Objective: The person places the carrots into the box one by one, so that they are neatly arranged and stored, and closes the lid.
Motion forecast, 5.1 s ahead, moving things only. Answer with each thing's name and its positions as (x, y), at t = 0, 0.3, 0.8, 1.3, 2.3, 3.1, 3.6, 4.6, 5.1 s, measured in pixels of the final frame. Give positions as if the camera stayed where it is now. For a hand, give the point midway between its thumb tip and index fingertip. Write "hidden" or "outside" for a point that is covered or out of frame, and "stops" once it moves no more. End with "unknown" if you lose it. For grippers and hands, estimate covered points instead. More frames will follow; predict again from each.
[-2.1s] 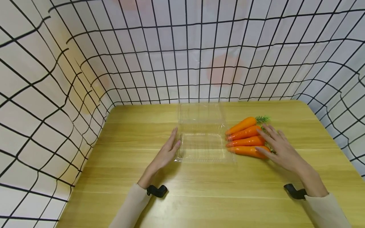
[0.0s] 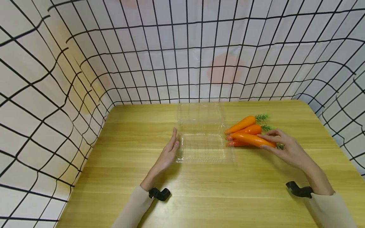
orange toy carrot: (254, 140) (255, 134) (247, 129) (228, 132) (208, 135) (202, 135) stops
right hand: (263, 143) (263, 137) (255, 132) (236, 133) (213, 133) (208, 134) stops

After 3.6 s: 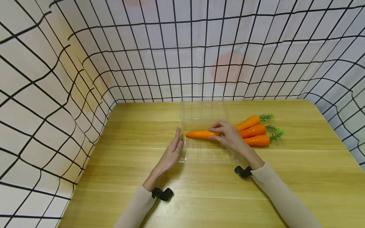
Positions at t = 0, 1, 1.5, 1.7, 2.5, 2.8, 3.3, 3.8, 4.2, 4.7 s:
right hand: (211, 134) (211, 134) (211, 133) (211, 132) (215, 127) (220, 126) (232, 126) (247, 128) (254, 131) (261, 135)

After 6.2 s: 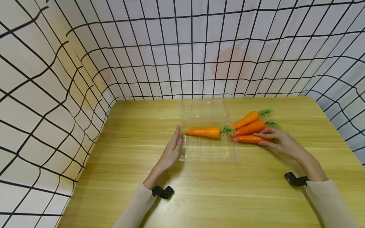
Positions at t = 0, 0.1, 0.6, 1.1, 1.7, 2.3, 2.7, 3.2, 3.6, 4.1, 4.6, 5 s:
red-orange toy carrot: (253, 139) (253, 139) (257, 131) (256, 124) (242, 125) (229, 127) (222, 129) (213, 130) (208, 131) (205, 133) (204, 135) (204, 138)
right hand: (260, 139) (261, 139) (266, 133) (267, 126) (254, 127) (241, 128) (233, 129) (224, 130) (218, 131) (215, 133) (213, 134) (212, 136)

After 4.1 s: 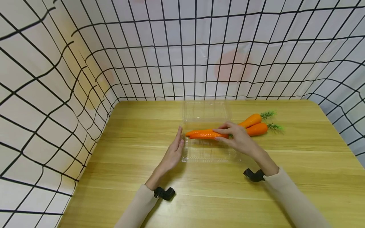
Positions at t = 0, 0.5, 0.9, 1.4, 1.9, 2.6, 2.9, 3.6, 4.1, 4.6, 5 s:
red-orange toy carrot: (208, 134) (206, 136) (206, 139) (205, 142) (205, 142) (205, 142) (205, 142) (206, 145) stops
right hand: (217, 134) (215, 135) (214, 138) (213, 140) (213, 141) (211, 141) (210, 141) (232, 130) (252, 127) stops

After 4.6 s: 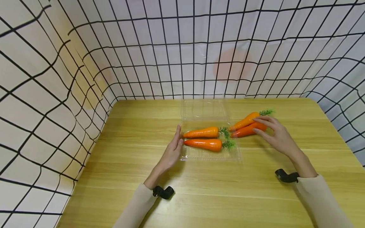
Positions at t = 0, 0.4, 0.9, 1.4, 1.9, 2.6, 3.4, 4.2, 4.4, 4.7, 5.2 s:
red-orange toy carrot: (250, 130) (249, 130) (249, 130) (250, 132) (250, 133) (251, 134) (253, 136) (255, 128) (256, 125) (256, 123) (246, 123)
right hand: (255, 126) (252, 128) (252, 128) (254, 131) (255, 132) (256, 133) (257, 135) (263, 129) (264, 127) (264, 124) (254, 124)

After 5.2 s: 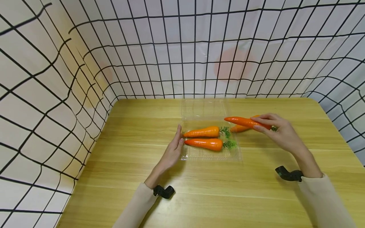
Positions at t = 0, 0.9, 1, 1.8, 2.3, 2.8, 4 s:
red-orange toy carrot: (248, 123) (221, 134) (219, 135) (209, 146) (208, 148) (208, 149) (204, 151)
right hand: (255, 124) (229, 134) (226, 136) (215, 145) (214, 146) (213, 148) (209, 149)

